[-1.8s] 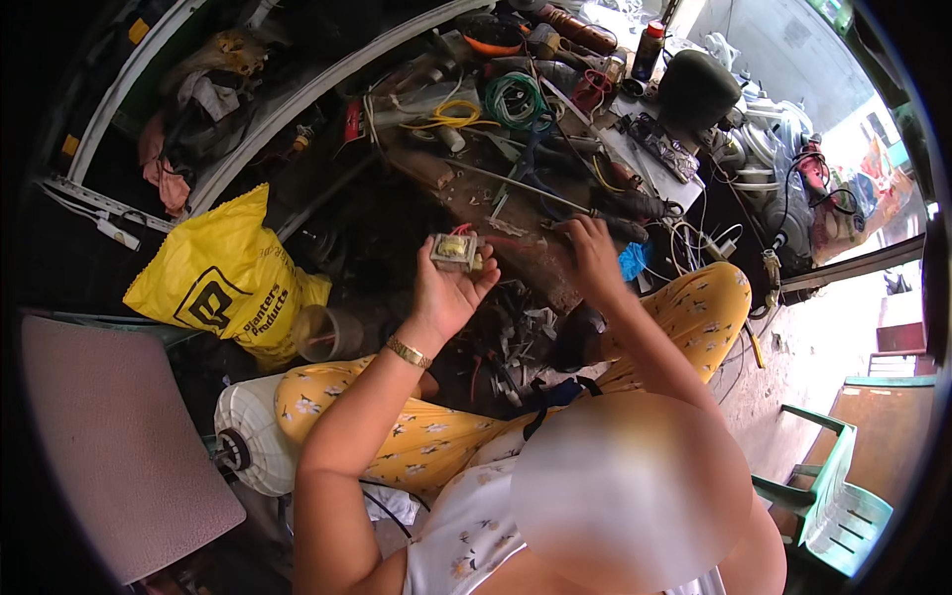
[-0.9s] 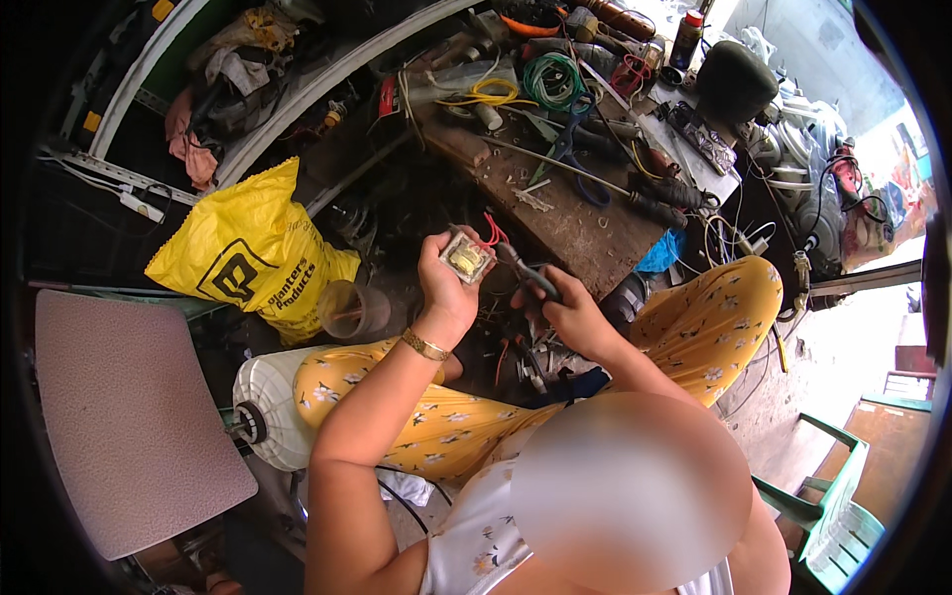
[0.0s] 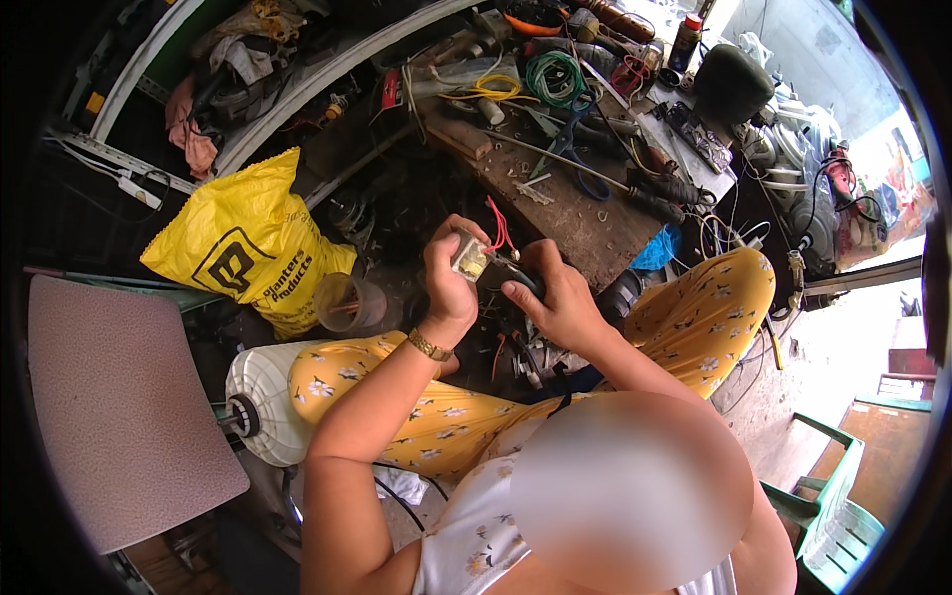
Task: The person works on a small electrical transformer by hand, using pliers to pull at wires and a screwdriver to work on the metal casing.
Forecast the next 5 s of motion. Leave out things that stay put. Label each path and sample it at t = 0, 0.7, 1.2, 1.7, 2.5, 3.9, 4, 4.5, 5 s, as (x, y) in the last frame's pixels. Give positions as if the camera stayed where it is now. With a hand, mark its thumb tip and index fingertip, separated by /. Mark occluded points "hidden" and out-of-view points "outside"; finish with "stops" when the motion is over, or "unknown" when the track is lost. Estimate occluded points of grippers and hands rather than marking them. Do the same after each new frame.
small metal transformer: (472, 259) (483, 263) (488, 265) (487, 273) (482, 259) (475, 253) (474, 252) (463, 249) (464, 250)
dark-handled pliers: (515, 274) (517, 284) (519, 282) (518, 276) (533, 267) (515, 262) (513, 245) (512, 250) (507, 254)
left hand: (451, 236)/(476, 237) (470, 242)/(482, 243) (483, 244)/(495, 245) (477, 226)/(494, 248) (470, 227)/(478, 244) (460, 230)/(465, 236) (455, 229)/(463, 234) (439, 226)/(454, 230) (441, 227)/(449, 235)
right hand: (512, 285)/(527, 274) (528, 303)/(520, 299) (531, 298)/(526, 286) (508, 287)/(522, 273) (559, 283)/(553, 271) (518, 290)/(518, 287) (519, 273)/(522, 266) (533, 269)/(527, 248) (531, 270)/(529, 261)

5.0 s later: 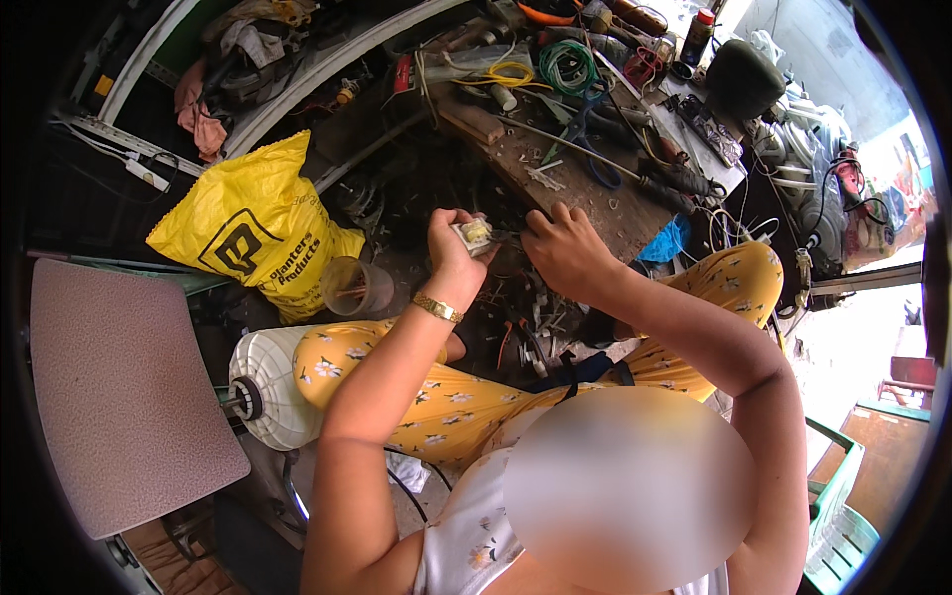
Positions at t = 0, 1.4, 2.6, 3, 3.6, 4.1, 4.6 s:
small metal transformer: (474, 234) (464, 210) (461, 209) stops
dark-handled pliers: (518, 238) (522, 192) (502, 228) (498, 225) (514, 222) (506, 223) (503, 231)
left hand: (452, 209)/(460, 218) (441, 182)/(467, 181) (453, 203)/(456, 188) (433, 198)/(445, 188) stops
right hand: (541, 255)/(540, 246) (544, 211)/(536, 193) (516, 237)/(516, 236) (500, 250)/(500, 243) (539, 251)/(534, 234) (529, 245)/(523, 230) (515, 259)/(502, 259)

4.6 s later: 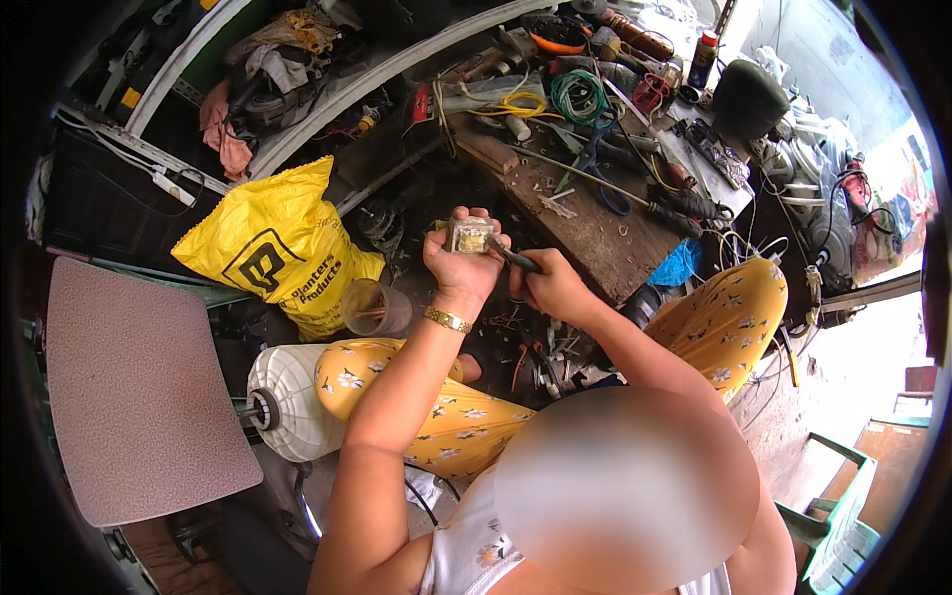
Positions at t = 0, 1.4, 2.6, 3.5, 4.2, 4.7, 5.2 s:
small metal transformer: (470, 237) (471, 239) (472, 234) (478, 230) (490, 226) (485, 228) (483, 231)
dark-handled pliers: (516, 259) (507, 250) (505, 251) (512, 256) (520, 246) (524, 246) (543, 244)
left hand: (443, 227)/(461, 216) (452, 227)/(459, 214) (465, 230)/(465, 218) (479, 227)/(472, 213) (473, 202)/(485, 206) (473, 206)/(488, 212) (467, 210)/(488, 214)
right hand: (528, 286)/(516, 286) (531, 276)/(527, 251) (517, 277)/(517, 268) (517, 266)/(522, 264) (525, 255)/(526, 249) (519, 267)/(507, 258) (547, 258)/(555, 249)

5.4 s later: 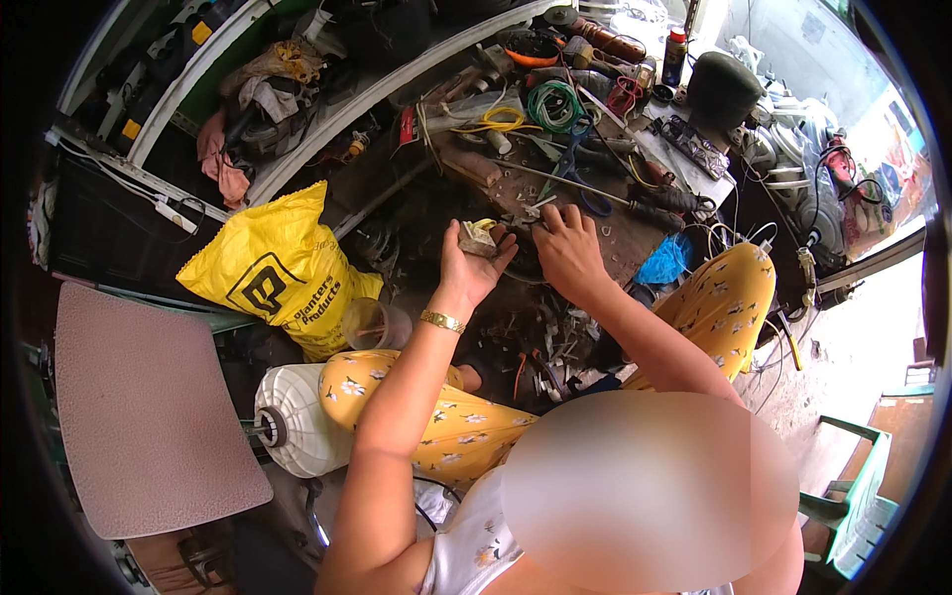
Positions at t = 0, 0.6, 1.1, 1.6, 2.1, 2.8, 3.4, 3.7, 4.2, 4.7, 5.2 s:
small metal transformer: (476, 238) (485, 239) (486, 226) (504, 229) (499, 223) (513, 228) (521, 239) (510, 233) (510, 242) stops
dark-handled pliers: (530, 228) (516, 228) (520, 222) (539, 220) (540, 207) (572, 229) (593, 233) (605, 235) stops
strip of yellow tape: hidden hidden (506, 196) (530, 194) (522, 181) (542, 200) (539, 212) (525, 201) (525, 207) (523, 212) (524, 227)
left hand: (455, 218)/(489, 221) (460, 217)/(494, 225) (456, 209)/(485, 208) (508, 216)/(503, 214) (494, 197)/(493, 199) (515, 203)/(512, 207) (515, 222)/(520, 213) (529, 225)/(525, 218) (493, 213)/(510, 218) (492, 212)/(510, 221) (498, 215)/(511, 227)
right hand: (544, 247)/(542, 236) (531, 238)/(528, 229) (524, 242)/(513, 238) (530, 234)/(529, 228) (534, 224)/(529, 218) (574, 240)/(572, 219) (544, 195)/(543, 199) (531, 190)/(527, 195) (538, 187)/(527, 192) (542, 184)/(530, 186) (537, 201)/(542, 188)

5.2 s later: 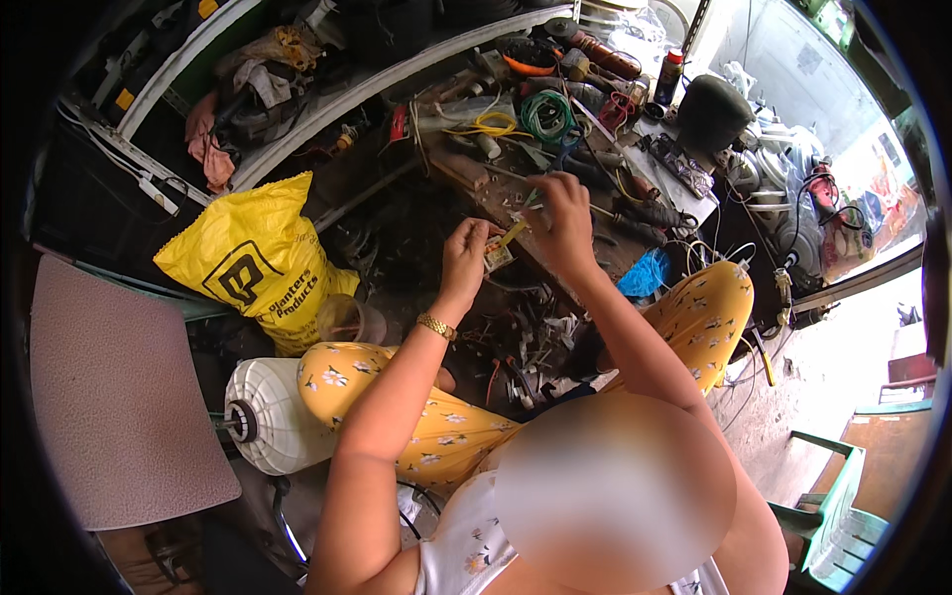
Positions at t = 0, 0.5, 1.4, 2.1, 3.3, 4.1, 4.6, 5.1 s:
small metal transformer: (495, 253) (496, 262) (474, 261) (468, 255) (474, 256) (465, 253) (472, 258) (476, 271)
dark-handled pliers: (599, 245) (599, 245) (599, 245) (515, 258) (503, 262) (475, 269) (502, 267) (513, 286)
strip of yellow tape: (513, 232) (512, 238) (495, 232) (479, 226) (484, 234) (481, 218) (491, 221) (494, 249)
left hand: (488, 219)/(500, 232) (498, 242)/(497, 242) (472, 246)/(466, 249) (455, 243)/(451, 242) (461, 240)/(458, 243) (447, 224)/(459, 220) (460, 229)/(475, 230) (467, 241)/(483, 241)
right hand: (529, 207)/(534, 194) (521, 210)/(517, 217) (581, 260)/(587, 240) (536, 278)/(528, 263) (517, 283)/(514, 265) (487, 288)/(491, 282) (509, 278)/(504, 273) (529, 299)/(520, 286)

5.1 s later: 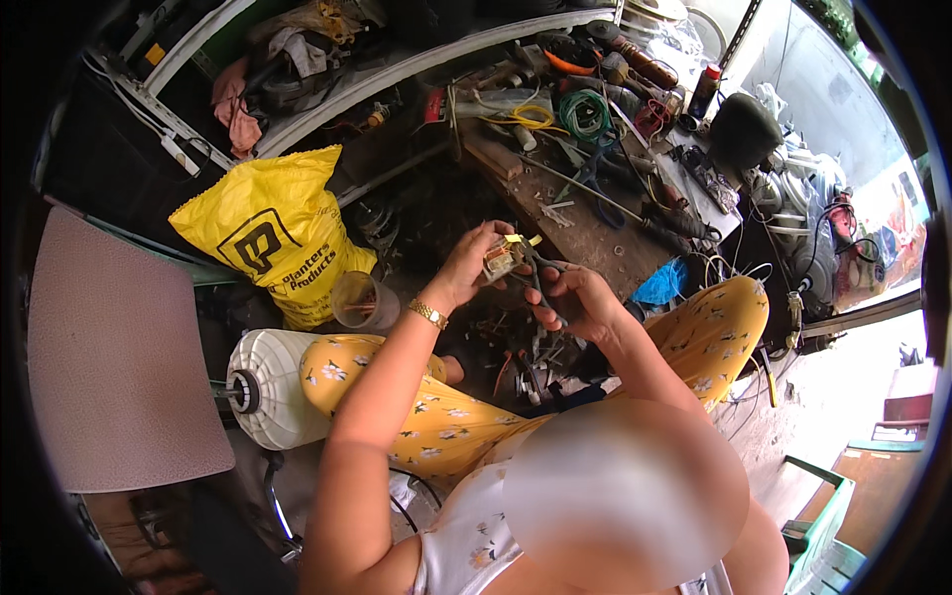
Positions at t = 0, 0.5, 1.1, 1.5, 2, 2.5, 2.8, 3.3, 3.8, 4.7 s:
small metal transformer: (501, 260) (454, 307) (444, 258) (301, 225) (325, 214) (448, 221) (532, 260) (524, 246) (504, 260) (526, 231)
dark-handled pliers: (541, 277) (686, 238) (629, 234) (624, 240) (624, 240) (624, 240) (624, 240) (624, 240) (624, 240) hidden
translucent plastic tub with copper scraps: (364, 302) (364, 302) (364, 302) (357, 292) (384, 289) (567, 196) (576, 188) (595, 169) stops
strip of yellow tape: (522, 239) (662, 215) hidden hidden hidden hidden hidden hidden hidden hidden
left hand: (495, 229)/(510, 231) (471, 283)/(477, 290) (428, 234)/(445, 231) (286, 220)/(301, 204) (308, 206)/(319, 191) (434, 206)/(456, 198) (525, 236)/(541, 238) (515, 222)/(534, 223) (488, 210)/(489, 188) (535, 242)/(534, 206)
right hand: (555, 292)/(546, 278) (681, 269)/(660, 251) (625, 253)/(626, 236) (400, 315)/(391, 282) (403, 302)/(401, 291) (594, 224)/(606, 206) (607, 212)/(615, 190) (616, 252)/(624, 227) (512, 243)/(508, 219) (587, 168)/(577, 176)

